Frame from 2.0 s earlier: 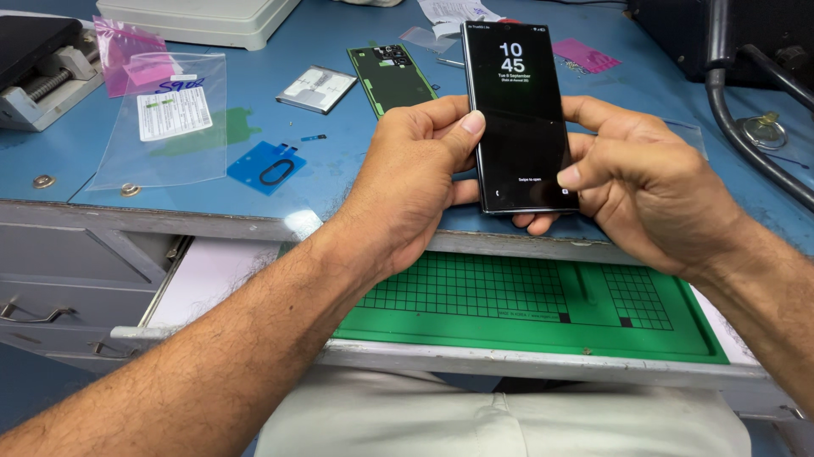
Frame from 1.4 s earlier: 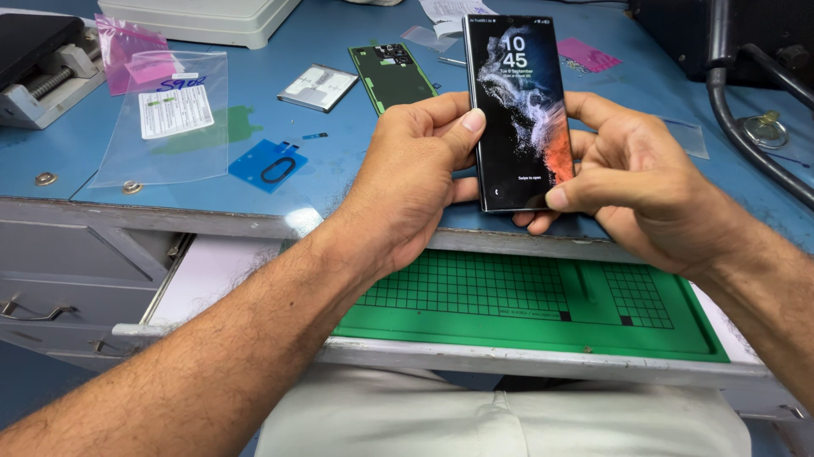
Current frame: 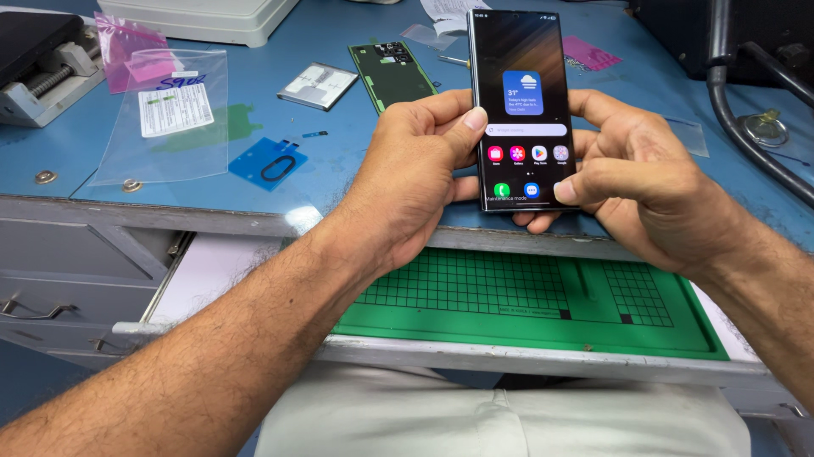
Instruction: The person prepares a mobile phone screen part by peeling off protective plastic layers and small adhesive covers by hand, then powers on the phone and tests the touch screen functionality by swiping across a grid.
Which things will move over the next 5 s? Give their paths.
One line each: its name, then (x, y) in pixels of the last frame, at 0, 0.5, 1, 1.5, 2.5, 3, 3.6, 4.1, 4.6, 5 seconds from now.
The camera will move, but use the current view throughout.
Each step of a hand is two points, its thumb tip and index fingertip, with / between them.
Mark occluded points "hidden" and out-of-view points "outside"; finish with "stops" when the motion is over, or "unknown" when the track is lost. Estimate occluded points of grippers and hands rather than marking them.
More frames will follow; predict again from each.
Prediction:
right hand: (568, 189)/(522, 112) (566, 117)/(525, 129) (580, 142)/(524, 117) (546, 147)/(524, 119) (541, 133)/(526, 118) (553, 126)/(558, 69) (527, 137)/(512, 88) (560, 138)/(584, 71) (566, 128)/(594, 70) (558, 129)/(572, 77)

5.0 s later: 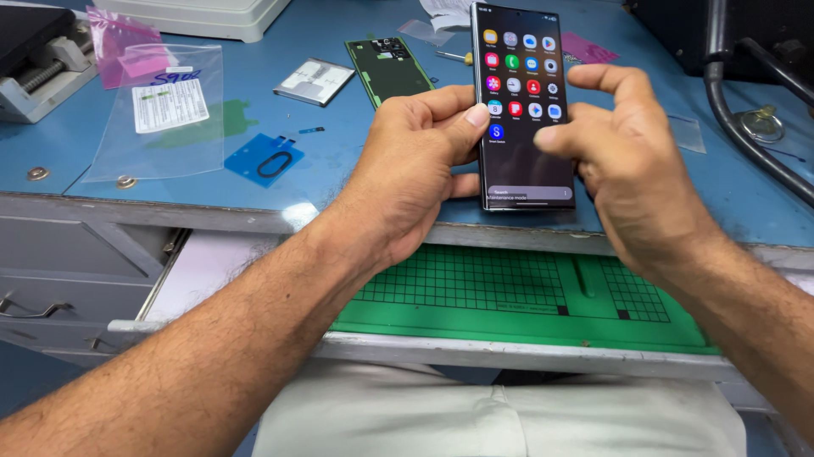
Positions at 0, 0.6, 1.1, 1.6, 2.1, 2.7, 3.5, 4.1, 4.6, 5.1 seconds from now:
right hand: (558, 128)/(572, 76) (575, 152)/(525, 112) (579, 115)/(523, 121) (567, 146)/(517, 115) (583, 159)/(527, 107) (603, 178)/(531, 108) (575, 194)/(517, 109) (572, 194)/(515, 110) (571, 195)/(515, 111) (574, 194)/(519, 102)

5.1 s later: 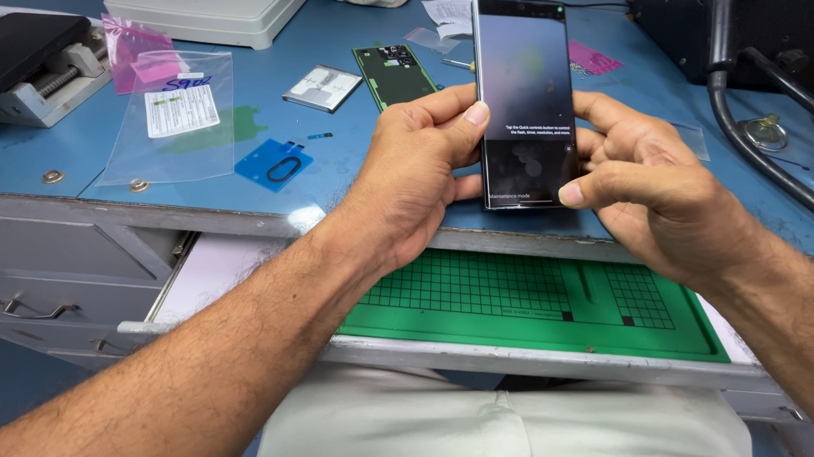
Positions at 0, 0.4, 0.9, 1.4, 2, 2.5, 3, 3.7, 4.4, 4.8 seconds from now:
right hand: (577, 196)/(521, 105) (572, 199)/(521, 105) (564, 199)/(526, 104) (560, 199)/(525, 105) (573, 134)/(518, 106) (580, 161)/(521, 111) (591, 100)/(561, 140) (571, 100)/(546, 132) (598, 132)/(599, 69) (565, 200)/(552, 158)

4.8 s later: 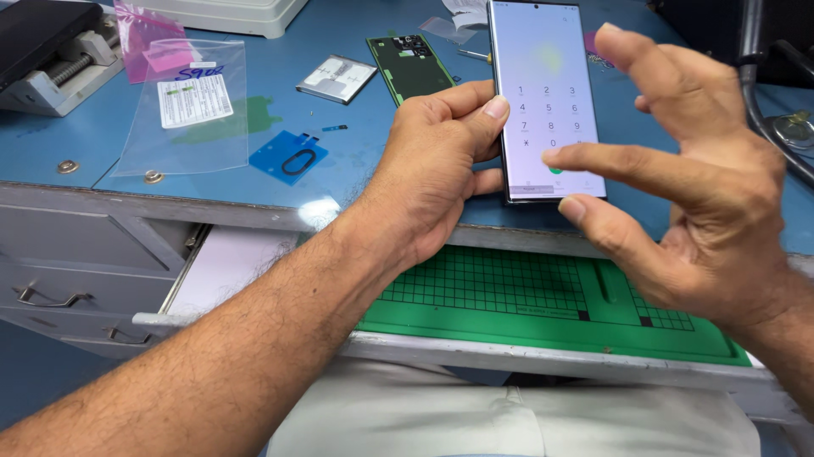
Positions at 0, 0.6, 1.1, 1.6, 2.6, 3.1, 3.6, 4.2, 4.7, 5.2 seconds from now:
left hand: (501, 99)/(534, 92) (500, 101)/(533, 96) (501, 97)/(535, 94) (500, 100)/(531, 95) (504, 103)/(535, 96) (502, 107)/(535, 98) (497, 108)/(531, 91) (489, 108)/(526, 89) (485, 102)/(522, 81) (483, 106)/(517, 86)
right hand: (580, 199)/(568, 156) (598, 162)/(593, 132) (575, 180)/(568, 151) (603, 144)/(615, 82) (545, 163)/(559, 84) (543, 121)/(550, 38) (518, 120)/(505, 54) (526, 199)/(507, 121) (526, 277)/(507, 179) (522, 323)/(508, 214)

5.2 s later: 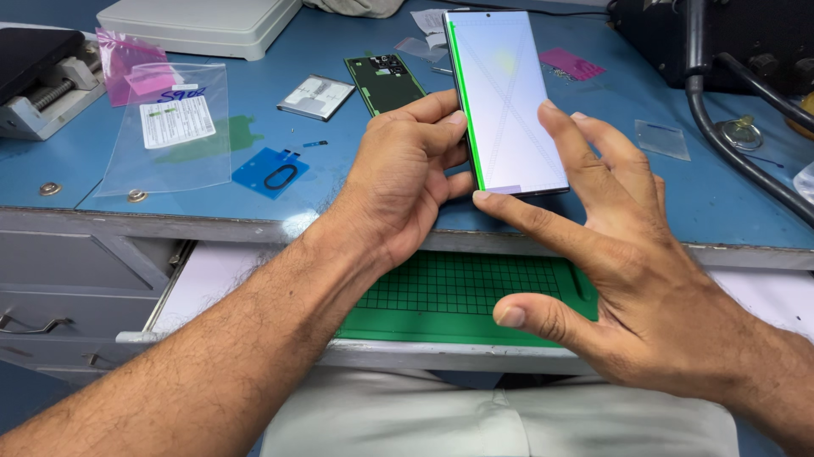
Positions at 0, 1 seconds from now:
right hand: (505, 318)/(487, 214) (571, 253)/(584, 191)

